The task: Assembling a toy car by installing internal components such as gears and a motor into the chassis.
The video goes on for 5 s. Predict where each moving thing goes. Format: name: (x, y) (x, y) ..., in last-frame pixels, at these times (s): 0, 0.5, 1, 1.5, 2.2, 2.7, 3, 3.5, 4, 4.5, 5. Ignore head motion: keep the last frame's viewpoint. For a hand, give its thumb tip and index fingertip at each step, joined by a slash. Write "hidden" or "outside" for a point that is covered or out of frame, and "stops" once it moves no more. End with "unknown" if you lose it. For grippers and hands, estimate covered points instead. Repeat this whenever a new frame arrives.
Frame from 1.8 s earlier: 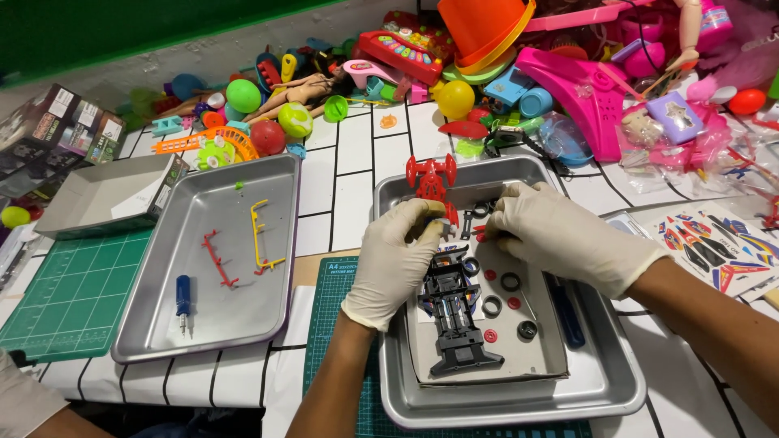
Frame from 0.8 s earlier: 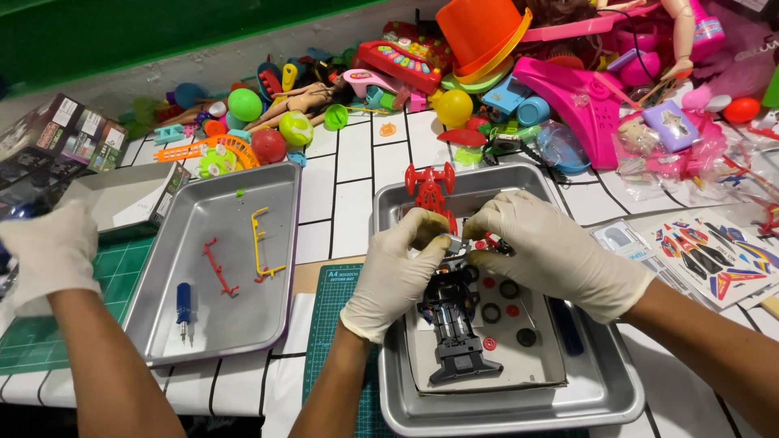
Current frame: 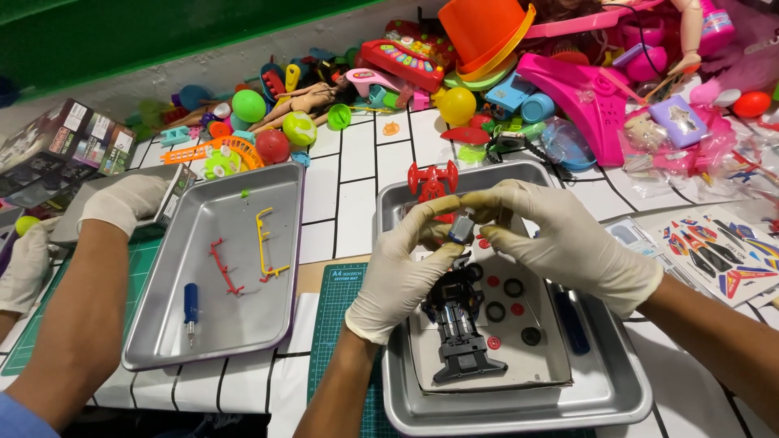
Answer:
small silver motor: (461, 229) (464, 241) (464, 229) (469, 235) (467, 240) (469, 241) (470, 242) (468, 242) (460, 236) stops
left hand: (471, 244)/(463, 193) (464, 261)/(468, 202) (470, 253)/(458, 196) (475, 264)/(465, 192) (473, 250)/(460, 193) (475, 252)/(468, 200) (481, 251)/(473, 199) (480, 249)/(473, 199) (462, 249)/(451, 190) (459, 237)/(454, 213) (460, 240)/(457, 216)
right hand: (480, 230)/(466, 207) (466, 249)/(461, 205) (468, 244)/(459, 196) (468, 249)/(459, 211) (459, 258)/(454, 213) (463, 264)/(463, 217) (461, 265)/(462, 220) (460, 264)/(461, 222) (463, 257)/(457, 206) (479, 228)/(486, 234) (495, 208)/(490, 235)

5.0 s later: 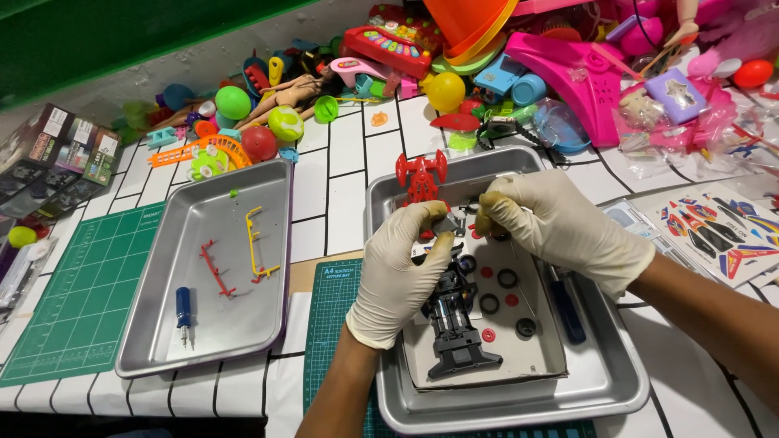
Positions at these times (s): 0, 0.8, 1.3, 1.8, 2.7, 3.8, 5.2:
small silver motor: (446, 226) (447, 228) (450, 231) (461, 216) (461, 226) hidden hidden
black toy car chassis: (452, 316) (452, 316) (452, 316) (452, 316) (452, 316) (455, 311) (420, 278)
left hand: (449, 232)/(445, 207) (450, 231)/(449, 211) (455, 236)/(447, 210) (465, 235)/(448, 211) (462, 230)/(450, 200) (452, 265)/(447, 248) (403, 220)/(413, 201)
right hand: (484, 197)/(479, 225) (471, 212)/(475, 221) (456, 233)/(447, 216) (467, 214)/(454, 191) (461, 238)/(452, 207) (480, 218)/(465, 194) (482, 293)/(473, 285)

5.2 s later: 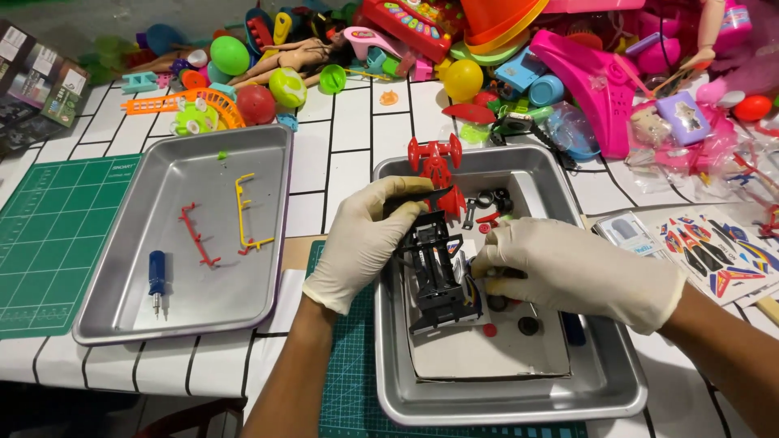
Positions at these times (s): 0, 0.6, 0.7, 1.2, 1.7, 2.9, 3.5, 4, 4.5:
small silver motor: hidden (473, 290) (473, 290) (473, 290) (468, 288) (493, 248) stops
black toy car chassis: (435, 268) (433, 270) (434, 274) (441, 278) (445, 275) (450, 310) (443, 276) stops
left hand: (422, 205)/(434, 186) (425, 210)/(438, 192) (427, 214)/(441, 194) (429, 221)/(452, 203) (430, 221)/(451, 201) (445, 251)/(456, 234) (446, 239)/(449, 215) (446, 239)/(437, 212) (441, 241)/(431, 226)
right hand: (489, 289)/(481, 281) (504, 231)/(489, 226) (509, 215)/(503, 216) (524, 271)/(533, 292) (497, 280)/(472, 305) (522, 241)/(513, 247) (527, 208)/(496, 214) (544, 202)/(507, 198) (537, 197)/(510, 211)

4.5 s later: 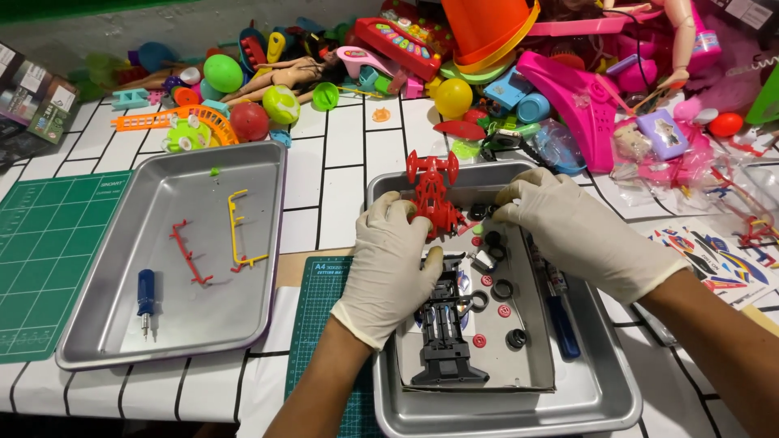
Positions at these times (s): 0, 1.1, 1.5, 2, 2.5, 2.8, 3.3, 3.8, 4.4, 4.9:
small silver motor: (482, 262) (483, 262) (462, 228) stops
shallow cardboard parts box: (472, 297) (469, 293) (466, 286) (461, 279) (460, 271) (457, 275) stops
left hand: (435, 254)/(425, 239) (435, 260)/(418, 255) (417, 224)/(411, 216) (428, 231)/(419, 216) (426, 227)/(417, 211) (420, 238)/(415, 226) (413, 241)/(415, 228) (415, 246)/(417, 227) (418, 240)/(411, 234) (414, 231)/(409, 226)
right hand: (527, 210)/(502, 223) (516, 265)/(491, 286) (523, 257)/(504, 268) (513, 329)/(505, 326) (518, 321)/(510, 305) (507, 383)/(495, 346) (504, 379)/(499, 348) (507, 379)/(496, 357) (502, 355)/(485, 358) (496, 357)/(473, 359)

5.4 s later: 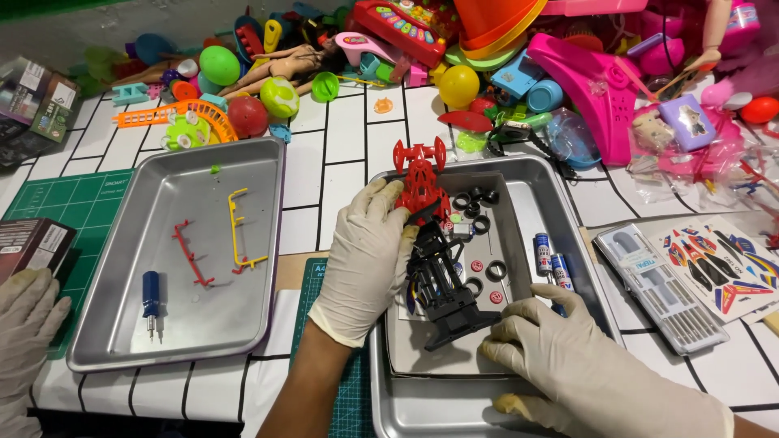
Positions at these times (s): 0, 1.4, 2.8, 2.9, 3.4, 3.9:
black toy car chassis: (441, 283) (440, 295) (451, 291) (451, 293) (446, 300) (448, 300)
left hand: (411, 225)/(408, 215) (432, 229)/(416, 217) (439, 234)/(444, 223) (441, 233)/(445, 224) (444, 240)/(450, 226) (447, 237)/(455, 225)
right hand: (494, 406)/(486, 351) (533, 311)/(525, 300) (481, 247)/(484, 252) (476, 250)/(482, 257) (479, 257)/(463, 255) (481, 260)/(462, 255)

